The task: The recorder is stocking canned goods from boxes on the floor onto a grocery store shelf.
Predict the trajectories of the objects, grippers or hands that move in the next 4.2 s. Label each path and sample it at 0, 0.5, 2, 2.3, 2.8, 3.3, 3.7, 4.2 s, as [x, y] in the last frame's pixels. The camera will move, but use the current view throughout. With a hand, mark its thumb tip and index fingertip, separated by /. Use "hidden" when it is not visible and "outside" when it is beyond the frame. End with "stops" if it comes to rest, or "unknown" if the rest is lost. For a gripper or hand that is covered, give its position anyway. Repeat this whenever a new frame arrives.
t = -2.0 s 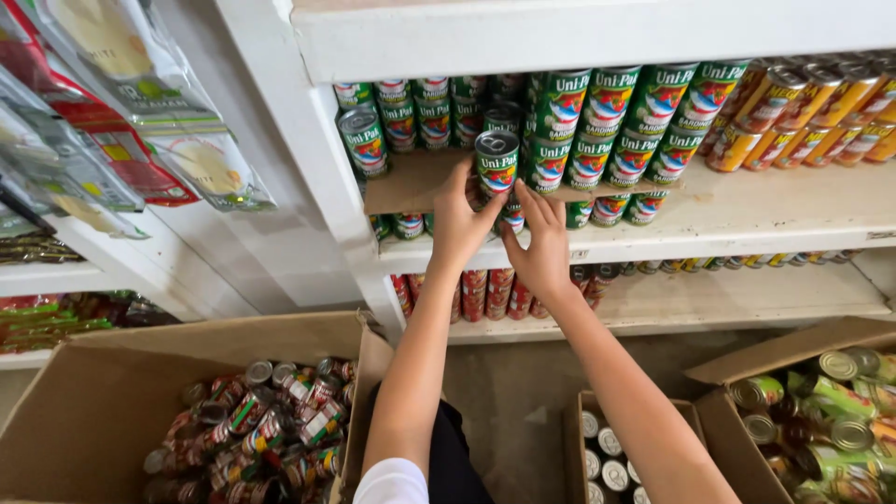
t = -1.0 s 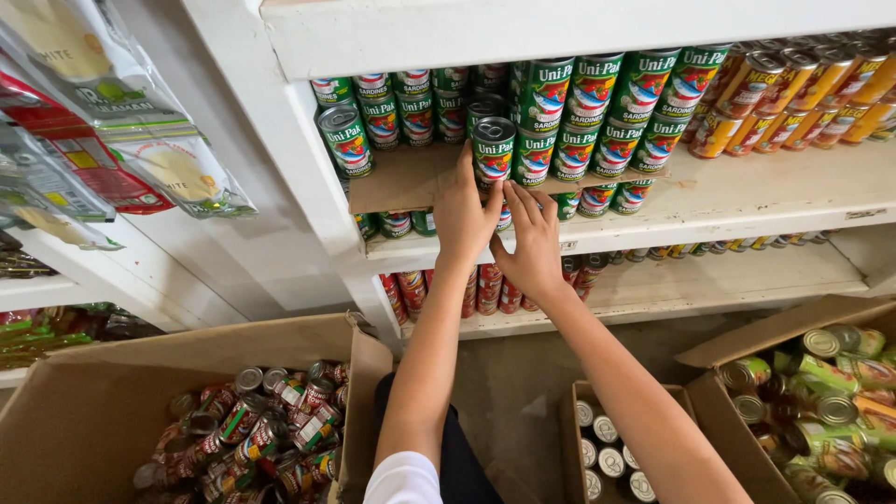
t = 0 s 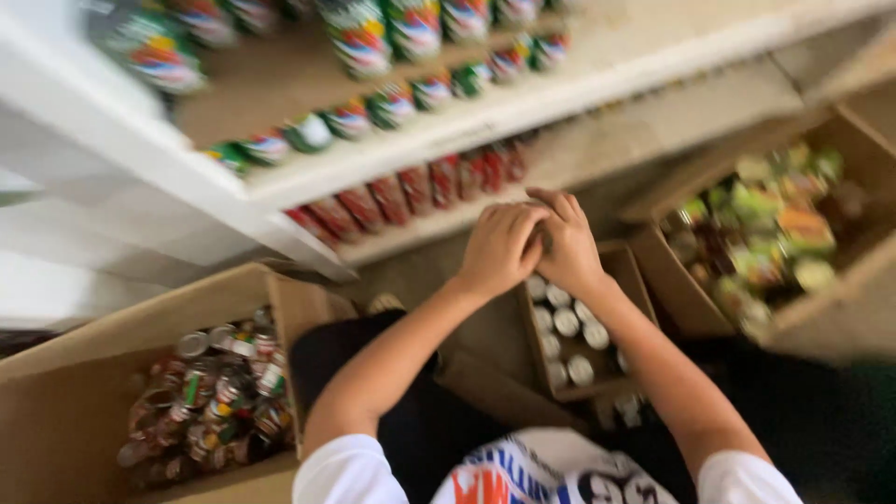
green Uni-Pak sardine can: hidden hidden [610, 284] [610, 276] [621, 278] [610, 266] [590, 246] [421, 166]
left hand: [540, 231]/[546, 213] [552, 361]/[574, 336] [591, 304]/[593, 296] [569, 282]/[607, 314] [597, 300]/[596, 288] [609, 301]/[584, 283] [589, 289]/[564, 266] [441, 208]/[412, 174]
right hand: [534, 237]/[527, 208] [587, 367]/[579, 340] [638, 303]/[619, 267] [625, 301]/[602, 271] [644, 297]/[606, 261] [637, 279]/[619, 252] [614, 260]/[606, 228] [463, 182]/[459, 150]

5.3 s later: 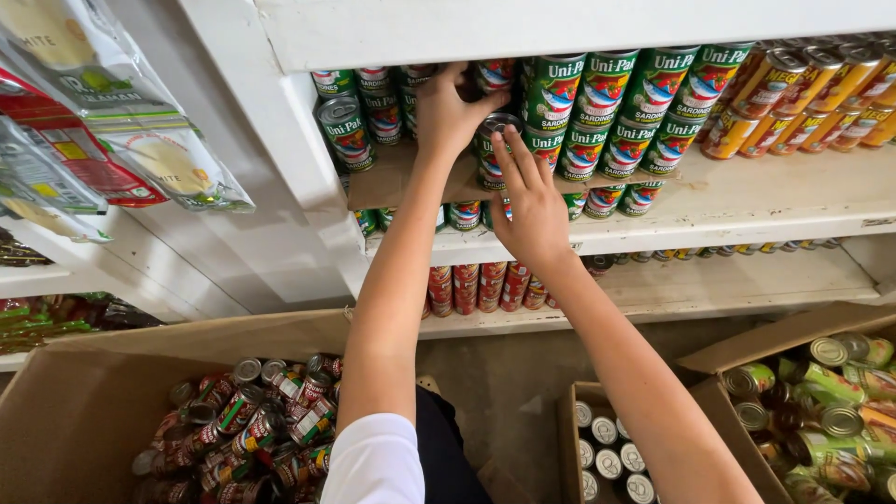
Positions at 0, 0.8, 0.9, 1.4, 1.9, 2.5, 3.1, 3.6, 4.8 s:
green Uni-Pak sardine can: hidden hidden hidden hidden hidden hidden hidden [639, 493] [663, 401]
left hand: [507, 95]/[471, 66] [497, 101]/[472, 81] [497, 103]/[471, 81] [484, 103]/[454, 79] [595, 332]/[586, 325] outside/[642, 493] outside/[630, 491] outside/[639, 465] [673, 444]/[652, 402]
right hand: [501, 197]/[499, 132] [496, 198]/[496, 132] [496, 200]/[496, 133] [512, 221]/[519, 162] [623, 317]/[626, 300] [637, 492]/[642, 475] outside/[650, 490] [644, 503]/[660, 490] [671, 422]/[685, 386]

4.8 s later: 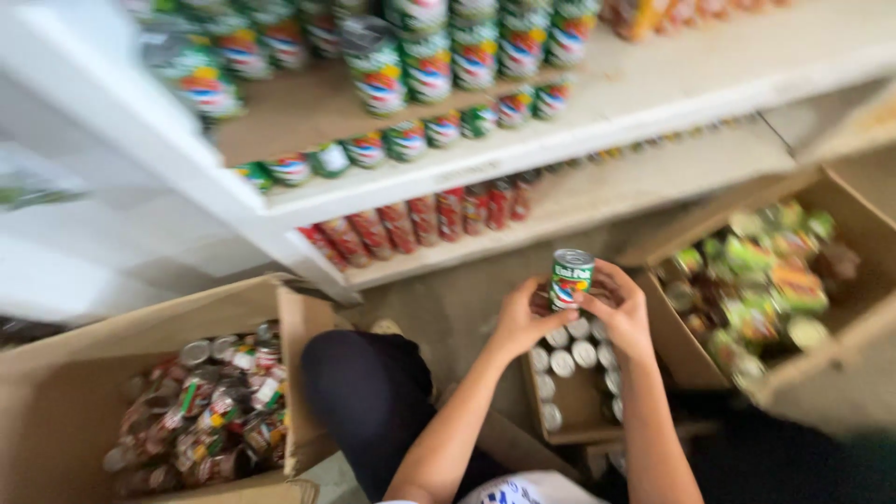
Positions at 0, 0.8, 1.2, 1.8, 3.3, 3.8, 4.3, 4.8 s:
green Uni-Pak sardine can: [570, 280] [319, 4] outside outside [364, 26] stops
green Uni-Pak sardine can: [550, 416] [550, 416] [550, 416] [550, 416] [550, 416] [550, 416] [550, 416] [566, 400]
left hand: [576, 315]/[561, 284] [334, 36]/[282, 8] [351, 35]/[299, 0] [348, 36]/[305, 5] [341, 74]/[300, 41] [505, 231]/[495, 222] [579, 377]/[579, 365] [550, 415]/[555, 410]
right hand: [578, 297]/[590, 263] [370, 104]/[354, 53] [367, 109]/[351, 51] [361, 121]/[349, 46] [367, 131]/[357, 63] [514, 231]/[511, 195] [587, 374]/[589, 359] [548, 426]/[555, 415]

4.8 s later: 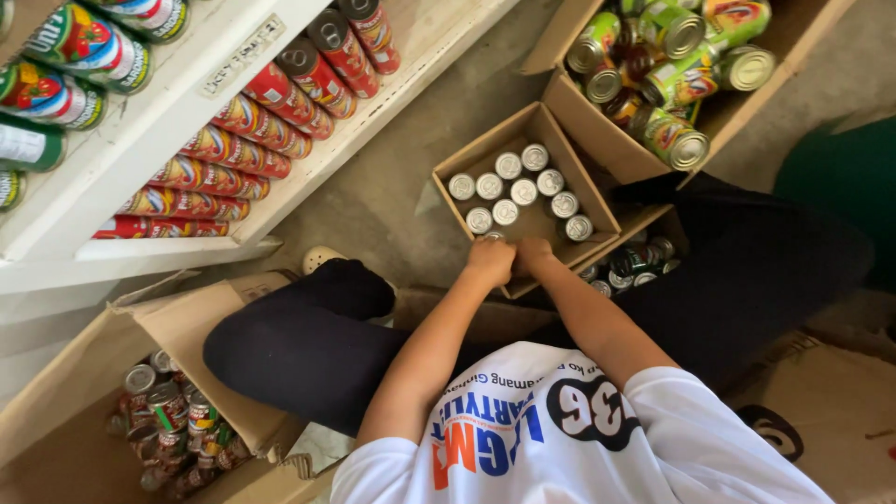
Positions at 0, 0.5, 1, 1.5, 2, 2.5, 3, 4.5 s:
green Uni-Pak sardine can: [505, 254] [515, 227] [526, 198] [503, 177] [489, 176] [211, 204] outside outside
left hand: [503, 264]/[508, 255] [510, 258]/[511, 242] [532, 226]/[519, 181] [519, 206]/[480, 169] [502, 205]/[467, 165] [293, 209]/[223, 170] outside outside
right hand: [512, 268]/[515, 254] [507, 271]/[516, 250] [553, 188]/[539, 183] [523, 175]/[512, 137] [515, 165]/[506, 131] [290, 181]/[255, 105] [4, 198]/outside [63, 196]/outside

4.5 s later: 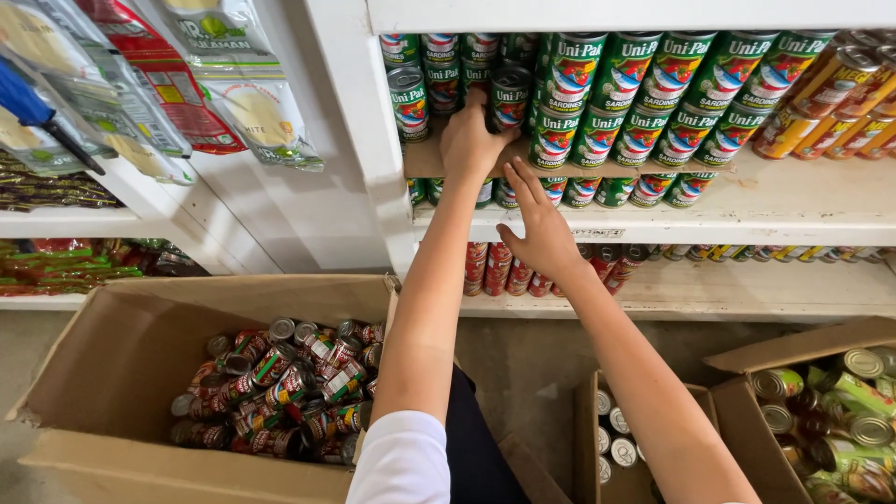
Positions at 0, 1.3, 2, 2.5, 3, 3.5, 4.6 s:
green Uni-Pak sardine can: [510, 98] hidden hidden hidden hidden hidden [489, 90]
green Uni-Pak sardine can: hidden hidden hidden hidden [688, 444] [676, 413] [651, 359]
left hand: [517, 131]/[484, 100] [650, 377]/[647, 367] [659, 411]/[658, 398] [661, 414]/[662, 403] [669, 462]/[686, 423] [679, 434]/[675, 384] [661, 400]/[635, 346]
right hand: [499, 231]/[507, 162] [668, 442]/[669, 429] [673, 501]/[680, 474] [672, 499]/[676, 487] [684, 454]/[706, 445] [687, 426]/[686, 405] [683, 351]/[663, 323]

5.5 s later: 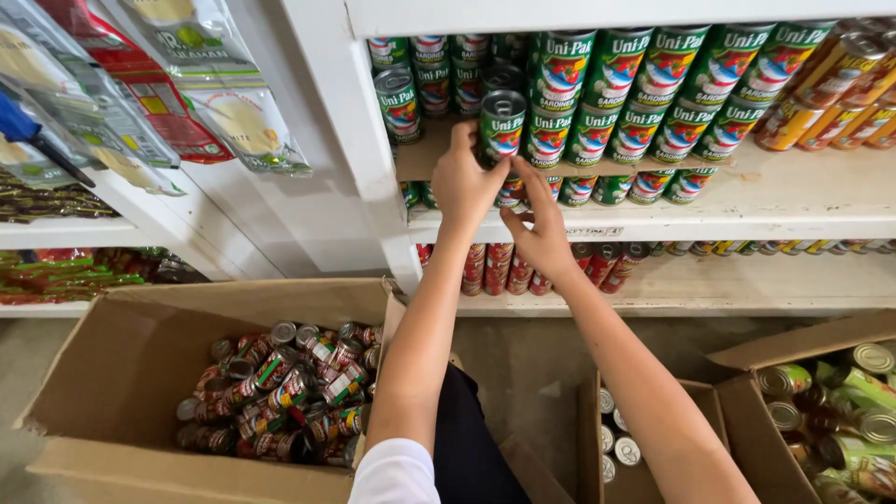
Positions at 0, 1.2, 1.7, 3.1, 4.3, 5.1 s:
green Uni-Pak sardine can: [613, 480] [613, 480] [613, 480] hidden [648, 405] [603, 330]
left hand: [509, 154]/[478, 126] [512, 160]/[482, 126] [556, 233]/[521, 205] [620, 497]/[635, 483] [654, 401]/[662, 394] [633, 369]/[605, 331]
right hand: [503, 211]/[512, 157] [499, 236]/[522, 169] [552, 301]/[559, 251] [679, 501]/[677, 473] [670, 438]/[676, 403] [611, 379]/[641, 336]

